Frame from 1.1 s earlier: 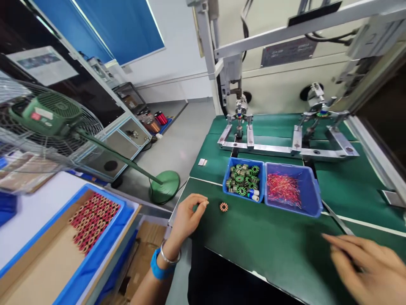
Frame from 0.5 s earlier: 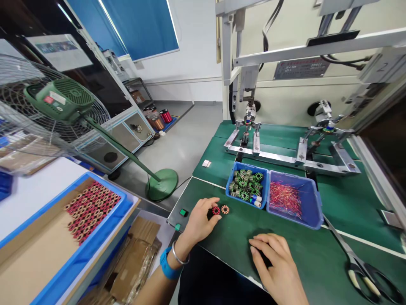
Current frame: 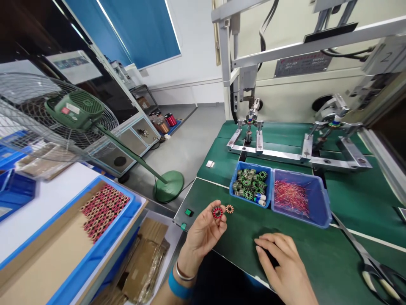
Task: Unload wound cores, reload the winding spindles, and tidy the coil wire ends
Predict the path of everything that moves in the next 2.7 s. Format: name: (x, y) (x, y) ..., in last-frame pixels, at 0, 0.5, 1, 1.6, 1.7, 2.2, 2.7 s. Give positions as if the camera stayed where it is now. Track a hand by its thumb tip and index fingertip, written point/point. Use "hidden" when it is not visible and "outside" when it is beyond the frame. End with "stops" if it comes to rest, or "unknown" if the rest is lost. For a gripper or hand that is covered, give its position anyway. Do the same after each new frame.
red wire-wound core: (218, 213) (220, 208) hidden hidden hidden (223, 206) (223, 206)
copper-and-tan wound core: (229, 208) (229, 208) (229, 213) (239, 220) (242, 222) (244, 225) (243, 225)
left hand: (212, 213)/(218, 203) (222, 214)/(222, 195) (227, 218)/(225, 201) (243, 228)/(232, 203) (243, 229)/(235, 204) (242, 231)/(239, 208) (241, 233)/(239, 211)

